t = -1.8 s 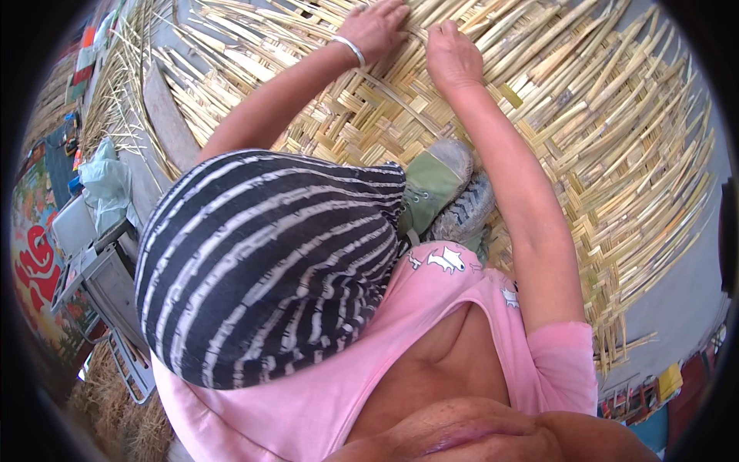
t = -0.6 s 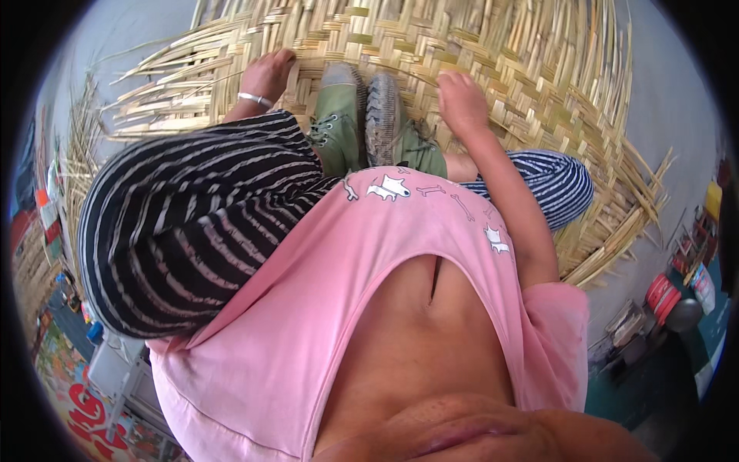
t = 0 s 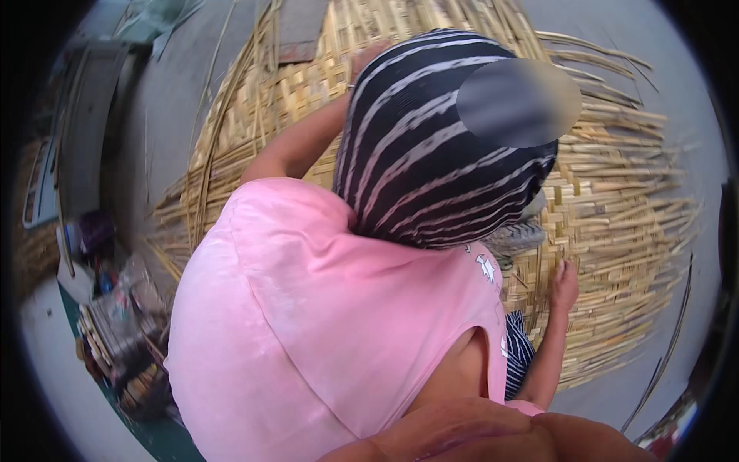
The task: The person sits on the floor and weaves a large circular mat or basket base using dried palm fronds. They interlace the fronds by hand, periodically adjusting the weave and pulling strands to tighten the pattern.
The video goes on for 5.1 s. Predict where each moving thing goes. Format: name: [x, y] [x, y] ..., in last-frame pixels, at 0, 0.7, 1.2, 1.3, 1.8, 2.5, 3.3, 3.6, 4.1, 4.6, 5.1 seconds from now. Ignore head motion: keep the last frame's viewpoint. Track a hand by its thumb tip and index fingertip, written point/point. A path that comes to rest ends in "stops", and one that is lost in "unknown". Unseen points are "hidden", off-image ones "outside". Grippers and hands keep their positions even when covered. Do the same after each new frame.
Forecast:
long flat dried frond strip: [237, 75] [237, 75] [241, 99] [236, 105] [271, 117] [232, 88] outside [674, 291] [590, 290] [540, 291] [584, 381]
thin pale dried frond strip: hidden [245, 103] [245, 103] [245, 103] [245, 103] [259, 104] hidden hidden [595, 195] [531, 244] [531, 244]
left hand: [403, 67]/[405, 52] [243, 129]/[224, 119] [238, 102]/[238, 110] [239, 93]/[243, 104] [279, 110]/[280, 114] [237, 42]/[239, 46] unknown
right hand: [564, 267]/[566, 266] [581, 243]/[584, 240] [570, 230]/[573, 227] [569, 226]/[573, 224] [564, 233]/[567, 231] [560, 235]/[564, 232] [663, 133]/[630, 106] unknown

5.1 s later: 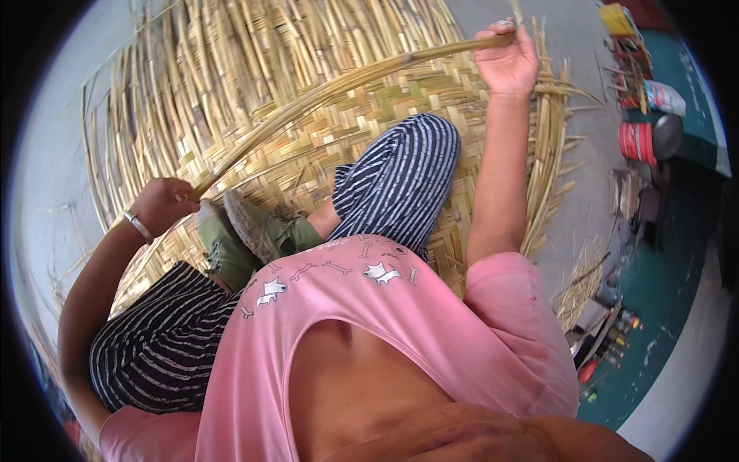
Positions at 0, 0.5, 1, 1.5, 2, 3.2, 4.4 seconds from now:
long flat dried frond strip: [346, 81] [353, 91] [247, 151] [221, 171] [228, 136] [230, 135] [420, 83]
left hand: [193, 210]/[192, 200] [187, 195]/[182, 194] [191, 169]/[190, 172] [158, 196]/[152, 194] [156, 176]/[148, 181] [142, 188]/[136, 197] [197, 117]/[194, 116]
right hand: [523, 30]/[516, 26] [547, 45]/[543, 44] [267, 142]/[261, 124] [288, 157]/[288, 149] [315, 121]/[312, 112] [362, 113]/[356, 104] [328, 73]/[331, 76]

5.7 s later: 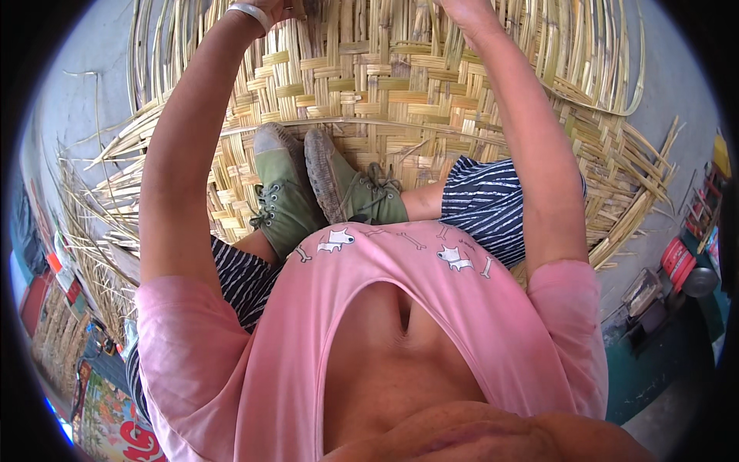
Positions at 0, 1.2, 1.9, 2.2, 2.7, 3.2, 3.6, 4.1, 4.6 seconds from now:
long flat dried frond strip: [572, 100] [567, 97] [566, 98] [569, 101] [568, 101] [573, 104] [574, 116] [570, 108] [555, 100]
left hand: outside outside outside outside outside outside outside outside/[422, 2] outside
right hand: outside [472, 8]/[467, 10] [462, 10]/[466, 17] [459, 6]/[462, 6] outside outside [472, 0]/outside outside [458, 6]/outside

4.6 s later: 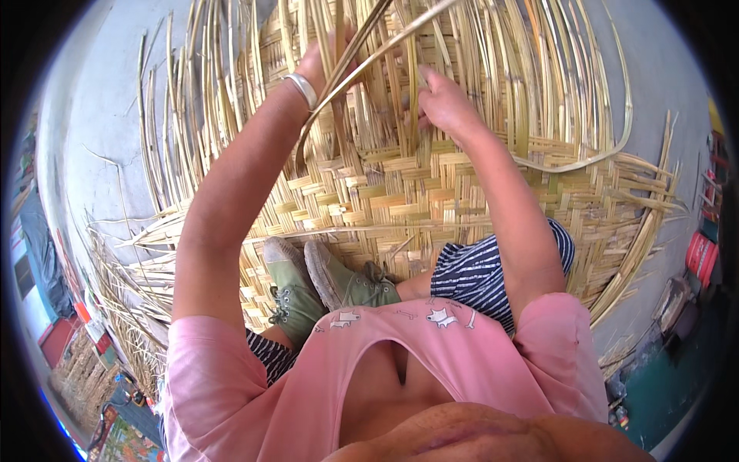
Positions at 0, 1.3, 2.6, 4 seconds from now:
long flat dried frond strip: [531, 164] [336, 126] [327, 124] [366, 133]
left hand: [357, 29]/[368, 38] [241, 146]/[245, 144] [292, 134]/[279, 129] [290, 149]/[276, 134]
right hand: [420, 92]/[420, 67] [430, 116]/[440, 118] [497, 104]/[510, 106] [433, 117]/[445, 113]

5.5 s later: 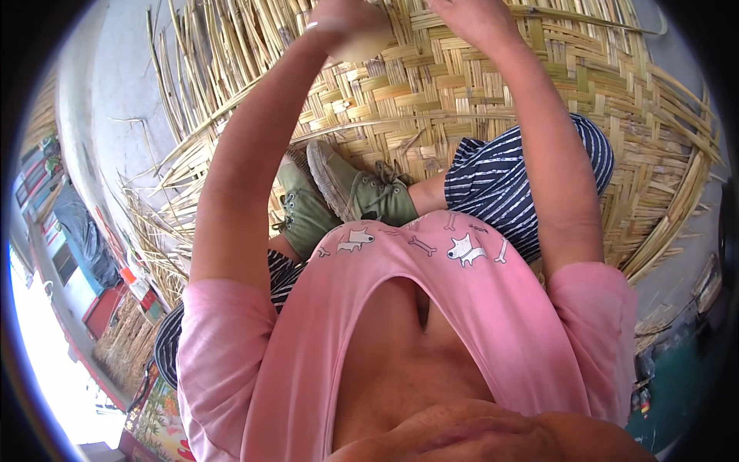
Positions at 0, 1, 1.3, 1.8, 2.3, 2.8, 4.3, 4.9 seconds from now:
long flat dried frond strip: [531, 13] [542, 12] [512, 9] [318, 58] [255, 90] [265, 74] [280, 86] [286, 85]
left hand: [373, 15]/[362, 16] [378, 16]/[361, 16] outside [218, 121]/[224, 119] [206, 121]/[217, 114] [221, 75]/[237, 70] [209, 61]/[222, 48] [210, 101]/[216, 97]
right hand: outside/[432, 0] outside/[441, 1] [409, 9]/[412, 7] [387, 53]/[366, 45] [281, 78]/[274, 65] [275, 78]/[283, 69] [276, 74]/[272, 57] [283, 75]/[285, 63]

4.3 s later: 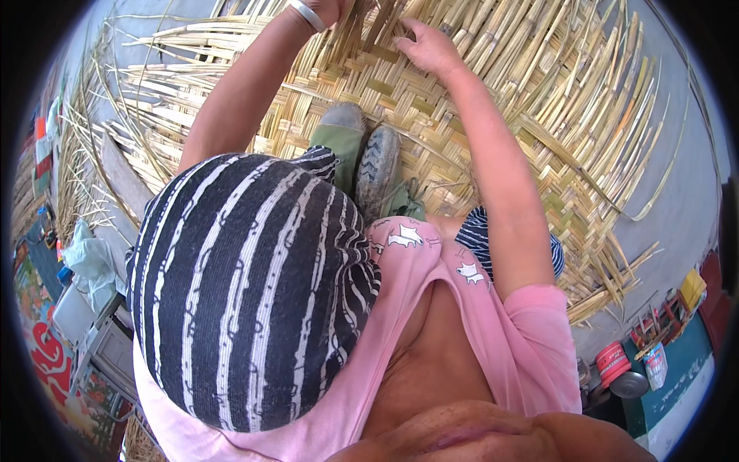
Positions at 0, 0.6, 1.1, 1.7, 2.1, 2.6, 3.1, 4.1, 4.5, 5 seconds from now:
long flat dried frond strip: [387, 52] [378, 50] [373, 50] [384, 52] [389, 53] [389, 51] [402, 46] [381, 54] [378, 50] [316, 20]
left hand: outside outside [301, 11]/[305, 14] [321, 15]/[317, 9] [327, 18]/[315, 11] [329, 23]/[318, 16] [383, 44]/[368, 38] [324, 8]/[322, 20] [251, 9]/[258, 10] [244, 5]/[249, 8]
right hand: [393, 39]/[397, 21] [392, 44]/[396, 34] [398, 46]/[401, 37] [401, 45]/[407, 39] [405, 40]/[408, 33] [403, 33]/[404, 22] [400, 3]/[402, 2] [407, 9]/[413, 2] [400, 43]/[393, 35] [350, 1]/[351, 2]

